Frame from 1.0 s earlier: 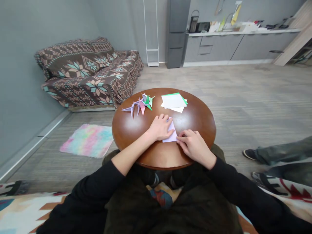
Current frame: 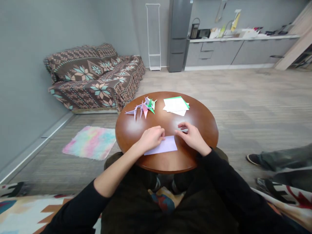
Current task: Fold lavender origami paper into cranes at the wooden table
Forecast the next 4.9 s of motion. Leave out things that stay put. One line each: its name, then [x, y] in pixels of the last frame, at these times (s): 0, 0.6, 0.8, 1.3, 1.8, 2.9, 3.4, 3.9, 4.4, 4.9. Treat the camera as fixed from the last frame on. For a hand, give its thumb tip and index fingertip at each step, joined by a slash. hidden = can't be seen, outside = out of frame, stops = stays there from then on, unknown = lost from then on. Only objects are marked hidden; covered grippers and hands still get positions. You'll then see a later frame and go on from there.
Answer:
lavender origami paper: [162, 145] [170, 143] [171, 143] [171, 143] [170, 143] [169, 144] [171, 138] [170, 138] stops
left hand: [165, 136]/[163, 137] [166, 131]/[169, 131] [166, 131]/[169, 135] [167, 131]/[170, 134] [167, 130]/[170, 134] [166, 131]/[168, 135] [169, 126]/[168, 126] [167, 127]/[166, 126] [164, 129]/[166, 124] [169, 139]/[170, 131]
right hand: [175, 132]/[178, 128] [172, 129]/[173, 132] [172, 129]/[173, 133] [173, 129]/[173, 132] [173, 129]/[173, 132] [173, 130]/[173, 134] [174, 124]/[173, 128] [175, 127]/[173, 125] [172, 136]/[169, 137] [172, 137]/[169, 135]

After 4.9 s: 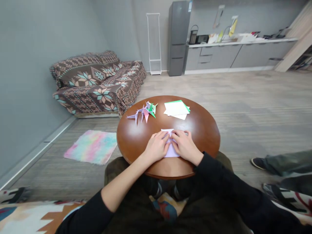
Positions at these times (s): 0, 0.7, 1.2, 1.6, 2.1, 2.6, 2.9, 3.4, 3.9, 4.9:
left hand: [170, 143]/[172, 135] [164, 140]/[164, 132] [164, 141]/[164, 131] [164, 143]/[167, 135] [164, 148]/[167, 136] [161, 141]/[167, 136] [164, 144]/[168, 136] [163, 144]/[164, 138] [163, 136]/[165, 132] [164, 139]/[166, 133]
right hand: [173, 141]/[170, 139] [173, 141]/[171, 140] [173, 141]/[172, 140] [173, 141]/[172, 140] [163, 136]/[168, 136] [164, 146]/[168, 139] [165, 149]/[168, 144] [166, 146]/[165, 140] [167, 146]/[165, 140] [168, 160]/[169, 165]

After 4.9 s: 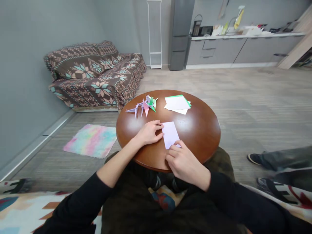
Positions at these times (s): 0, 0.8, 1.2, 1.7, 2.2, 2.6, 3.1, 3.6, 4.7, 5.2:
left hand: [163, 133]/[165, 128] [160, 120]/[161, 119] [165, 134]/[163, 133] [170, 148]/[168, 133] [171, 142]/[170, 132] [163, 138]/[167, 133] [168, 132]/[168, 133] [167, 125]/[173, 131] [171, 136]/[175, 131] [180, 140]/[171, 125]
right hand: [167, 154]/[169, 159] [170, 143]/[165, 139] [171, 143]/[164, 139] [176, 138]/[170, 134] [184, 123]/[179, 123] [186, 120]/[183, 121] [190, 119]/[186, 117] [173, 127]/[175, 130] [178, 122]/[180, 125] [173, 128]/[173, 133]

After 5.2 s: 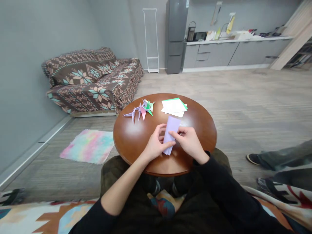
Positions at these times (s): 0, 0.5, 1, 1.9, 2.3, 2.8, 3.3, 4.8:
lavender origami paper: [171, 135] [168, 135] [166, 136] [161, 137] [161, 134] [161, 135] [168, 132] [167, 132]
left hand: [176, 144]/[168, 128] [161, 137]/[165, 130] [160, 139]/[168, 133] [161, 133]/[167, 131] [155, 127]/[167, 126] [154, 122]/[167, 124] [158, 128]/[172, 126] [163, 130]/[161, 127]
right hand: [170, 132]/[169, 137] [173, 132]/[174, 136] [173, 134]/[174, 135] [170, 147]/[161, 141] [169, 149]/[160, 138] [166, 148]/[158, 143] [170, 133]/[171, 131] [171, 134]/[172, 133]

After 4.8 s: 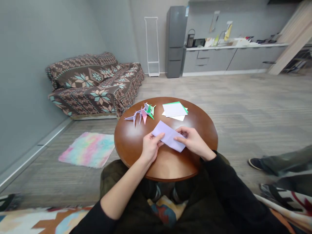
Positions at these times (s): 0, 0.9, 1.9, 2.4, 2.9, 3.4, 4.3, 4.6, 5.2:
lavender origami paper: [169, 136] [173, 142] [174, 142] [177, 139] [174, 141] [170, 138] [171, 136] [172, 136] [173, 143]
left hand: [165, 133]/[163, 130] [166, 133]/[165, 131] [165, 134]/[165, 131] [170, 144]/[169, 138] [175, 134]/[175, 138] [171, 125]/[170, 128] [168, 123]/[168, 123] [168, 123]/[168, 123] [171, 126]/[169, 130]
right hand: [173, 138]/[174, 136] [174, 136]/[175, 139] [174, 136]/[175, 140] [181, 131]/[187, 126] [177, 129]/[181, 124] [171, 126]/[173, 124] [173, 126]/[174, 131] [173, 126]/[174, 130] [167, 133]/[171, 137]

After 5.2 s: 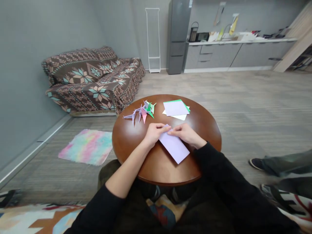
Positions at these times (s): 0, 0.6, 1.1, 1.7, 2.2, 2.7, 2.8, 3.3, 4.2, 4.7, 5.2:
lavender origami paper: [174, 144] [174, 141] [174, 139] [174, 139] [172, 139] [171, 140] [171, 140] [169, 138] [173, 141] stops
left hand: [172, 127]/[170, 130] [170, 139]/[170, 137] [175, 143]/[172, 134] [176, 143]/[173, 133] [175, 143]/[174, 133] [173, 146]/[172, 126] [173, 147]/[172, 126] [173, 146]/[167, 136] [172, 137]/[176, 131] [175, 138]/[176, 131] [176, 139]/[176, 130]
right hand: [167, 134]/[172, 138] [174, 138]/[178, 138] [179, 139]/[182, 138] [180, 137]/[181, 135] [177, 141]/[173, 139] [173, 141]/[173, 140] [173, 141]/[173, 139] [173, 141]/[173, 138] [175, 137]/[172, 135] [176, 130]/[178, 131] [179, 137]/[184, 140]

